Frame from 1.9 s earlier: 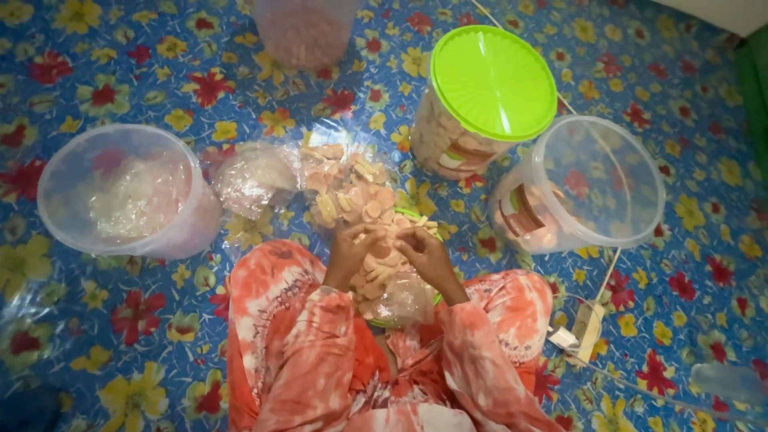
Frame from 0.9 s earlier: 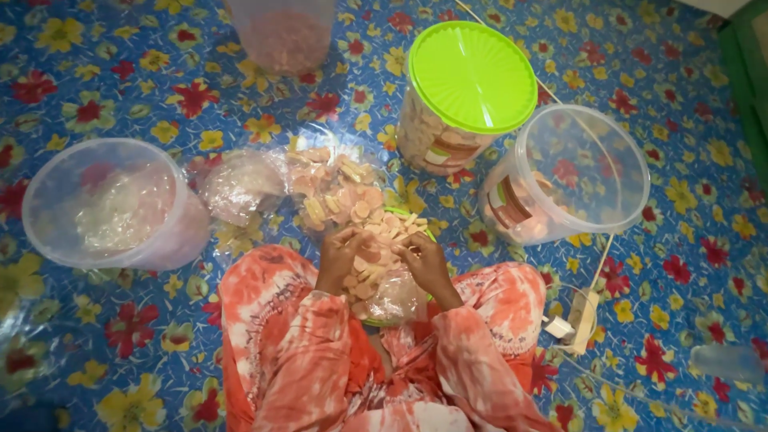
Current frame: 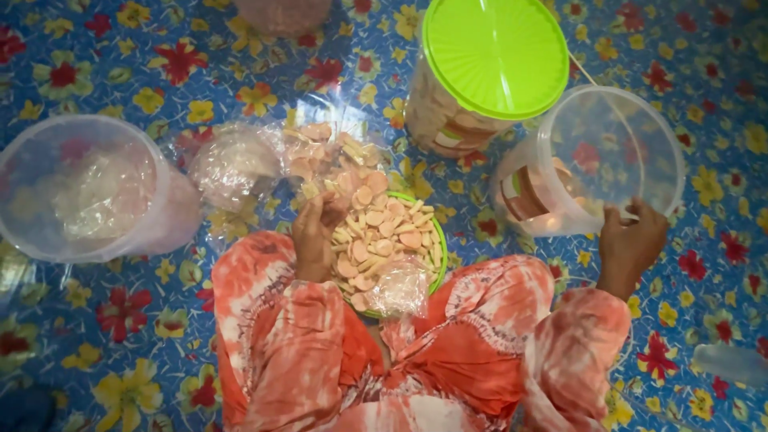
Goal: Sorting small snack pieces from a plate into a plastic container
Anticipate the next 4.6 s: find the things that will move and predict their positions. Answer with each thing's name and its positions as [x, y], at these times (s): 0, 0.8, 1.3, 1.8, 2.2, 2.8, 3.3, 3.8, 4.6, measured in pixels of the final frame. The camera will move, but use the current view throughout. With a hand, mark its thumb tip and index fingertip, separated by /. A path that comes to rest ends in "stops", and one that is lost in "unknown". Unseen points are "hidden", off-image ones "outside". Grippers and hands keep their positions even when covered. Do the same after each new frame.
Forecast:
small clear snack packet: hidden [336, 216] [333, 215] [355, 209] [371, 223] [368, 237] [368, 242] [370, 237] [592, 204]
left hand: [318, 200]/[330, 195] [258, 211]/[273, 199] [265, 202]/[275, 191] [325, 219]/[305, 186] [343, 224]/[340, 203] [369, 231]/[368, 232] [371, 235]/[369, 233] [361, 220]/[361, 224] [324, 200]/[336, 192]
right hand: [610, 204]/[632, 199] [337, 219]/[336, 207] [334, 211]/[339, 208] [387, 207]/[384, 206] [401, 209]/[400, 208] [381, 238]/[382, 225] [375, 239]/[373, 233] [380, 233]/[384, 233] [642, 180]/[644, 175]

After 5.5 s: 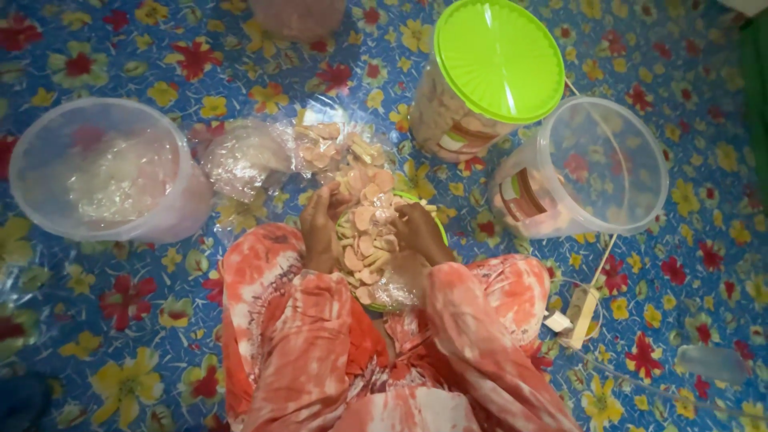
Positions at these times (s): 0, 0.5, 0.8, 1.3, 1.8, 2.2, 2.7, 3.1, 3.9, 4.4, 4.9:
small clear snack packet: [378, 214] [360, 219] [376, 223] [380, 226] [380, 221] [389, 212] [557, 163] hidden hidden hidden hidden
left hand: [322, 191]/[335, 182] [345, 199]/[349, 196] [371, 211]/[364, 194] [379, 213]/[379, 211] [371, 205]/[371, 209] [384, 231]/[375, 199] [372, 216]/[373, 207] [371, 220]/[373, 212] [361, 207]/[360, 198] [362, 207]/[362, 199] [368, 207]/[363, 197]
right hand: [389, 221]/[392, 211] [382, 221]/[384, 214] [389, 216]/[390, 212] [381, 220]/[382, 215] [389, 218]/[392, 218] [407, 203]/[406, 204] [586, 173]/[588, 173] [597, 203]/[602, 193] [409, 232]/[413, 226] [402, 225]/[409, 221] [400, 222]/[402, 215]

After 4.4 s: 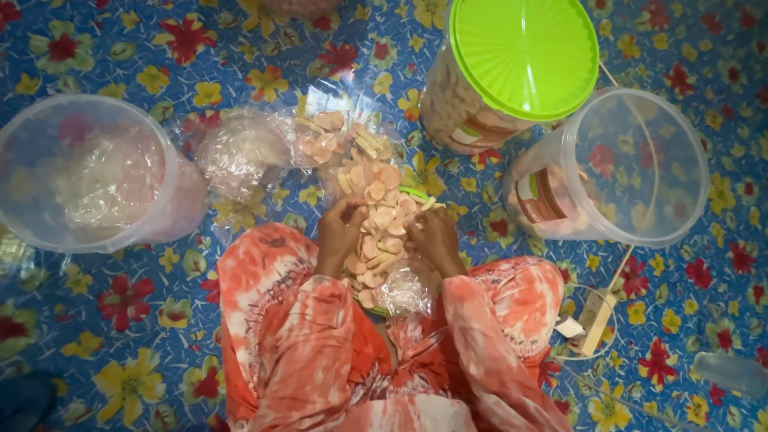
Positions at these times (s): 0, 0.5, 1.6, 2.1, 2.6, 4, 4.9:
small clear snack packet: [388, 218] [385, 223] [389, 227] [398, 229] [636, 171] hidden hidden
small clear snack packet: hidden hidden hidden hidden [382, 189] [346, 178] [359, 180]
left hand: [366, 211]/[365, 203] [372, 211]/[367, 201] [387, 226]/[384, 226] [377, 220]/[387, 219] [368, 211]/[374, 201] [310, 189]/[316, 181] [362, 201]/[346, 185]
right hand: [409, 227]/[417, 221] [407, 225]/[409, 218] [401, 237]/[405, 238] [419, 237]/[423, 237] [688, 180]/[691, 182] [362, 190]/[358, 164] [383, 185]/[384, 180]

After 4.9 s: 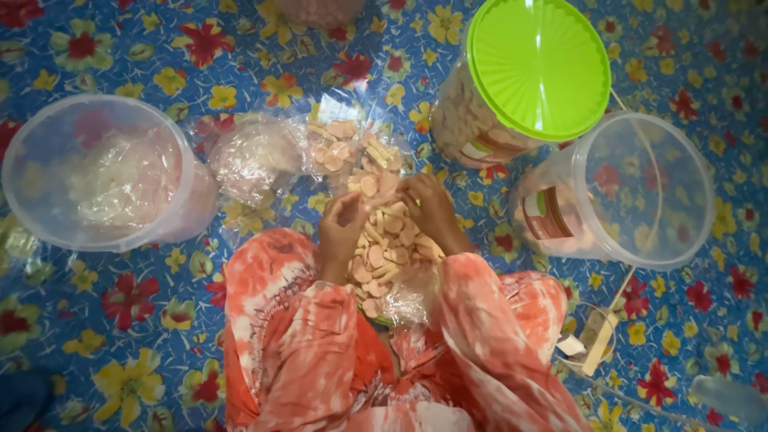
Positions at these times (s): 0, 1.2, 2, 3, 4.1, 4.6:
small clear snack packet: [376, 191] [400, 259] [398, 258] [629, 232] hidden hidden
small clear snack packet: hidden hidden hidden [395, 192] [370, 193] [375, 204]
left hand: [377, 211]/[362, 195] [396, 242]/[398, 237] [392, 234]/[396, 238] [370, 208]/[378, 197] [331, 201]/[341, 195] [357, 210]/[345, 199]
right hand: [397, 197]/[398, 192] [405, 244]/[406, 232] [409, 244]/[413, 242] [671, 222]/[693, 206] [388, 206]/[397, 190] [388, 213]/[392, 207]

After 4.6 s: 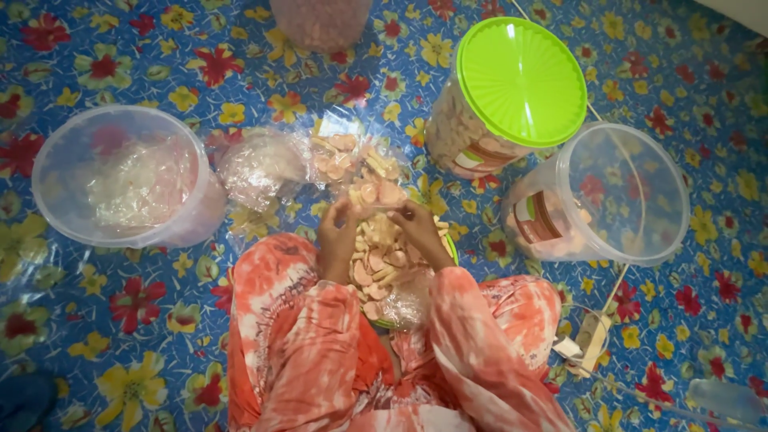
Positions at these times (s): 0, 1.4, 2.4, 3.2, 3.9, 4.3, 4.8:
small clear snack packet: [377, 203] [412, 252] [593, 213] hidden hidden hidden hidden
small clear snack packet: hidden hidden [427, 231] [405, 228] [406, 248] [407, 254] [519, 203]
left hand: [360, 210]/[348, 201] [395, 230]/[401, 234] [379, 209]/[382, 199] [392, 223]/[381, 209] [403, 242]/[404, 238] [402, 245]/[399, 247] [386, 228]/[388, 220]
right hand: [389, 216]/[392, 210] [423, 242]/[425, 239] [545, 191]/[549, 182] [420, 226]/[424, 208] [409, 244]/[414, 239] [417, 249]/[421, 243] [548, 207]/[552, 203]

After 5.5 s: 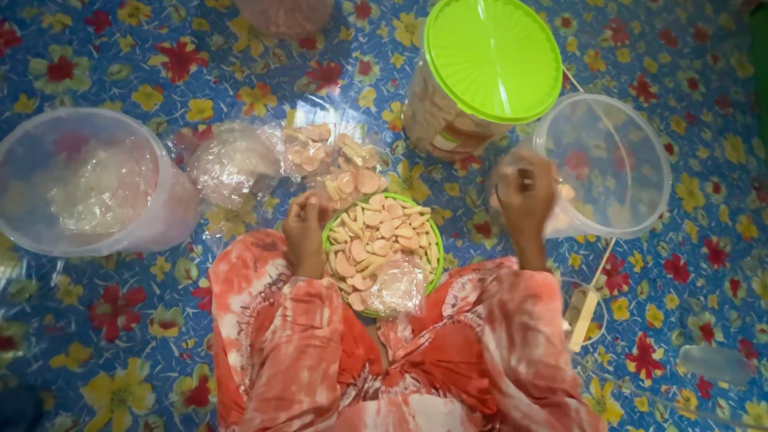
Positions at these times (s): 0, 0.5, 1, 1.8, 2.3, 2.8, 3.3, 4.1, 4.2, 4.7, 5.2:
small clear snack packet: [349, 184] [332, 190] [330, 194] [365, 231] [372, 240] [389, 231] [610, 157] hidden hidden hidden hidden
small clear snack packet: hidden hidden hidden [351, 185] [351, 185] [351, 185] [351, 185] [351, 185] [340, 192] [335, 191] [347, 185]
left hand: [314, 201]/[313, 193] [286, 203]/[286, 195] [290, 201]/[287, 193] [364, 223]/[362, 219] [365, 228]/[362, 230] [361, 221]/[366, 216] [348, 208]/[353, 202] [280, 203]/[281, 196] [281, 204]/[280, 197] [281, 201]/[280, 195] [311, 193]/[304, 185]
right hand: [505, 165]/[519, 154] [338, 194]/[328, 176] [337, 202]/[337, 194] [370, 225]/[368, 210] [377, 233]/[382, 231] [410, 226]/[412, 224] [630, 165]/[642, 154] [376, 193]/[368, 183] [350, 192]/[340, 183] [329, 204]/[326, 196] [362, 177]/[366, 177]

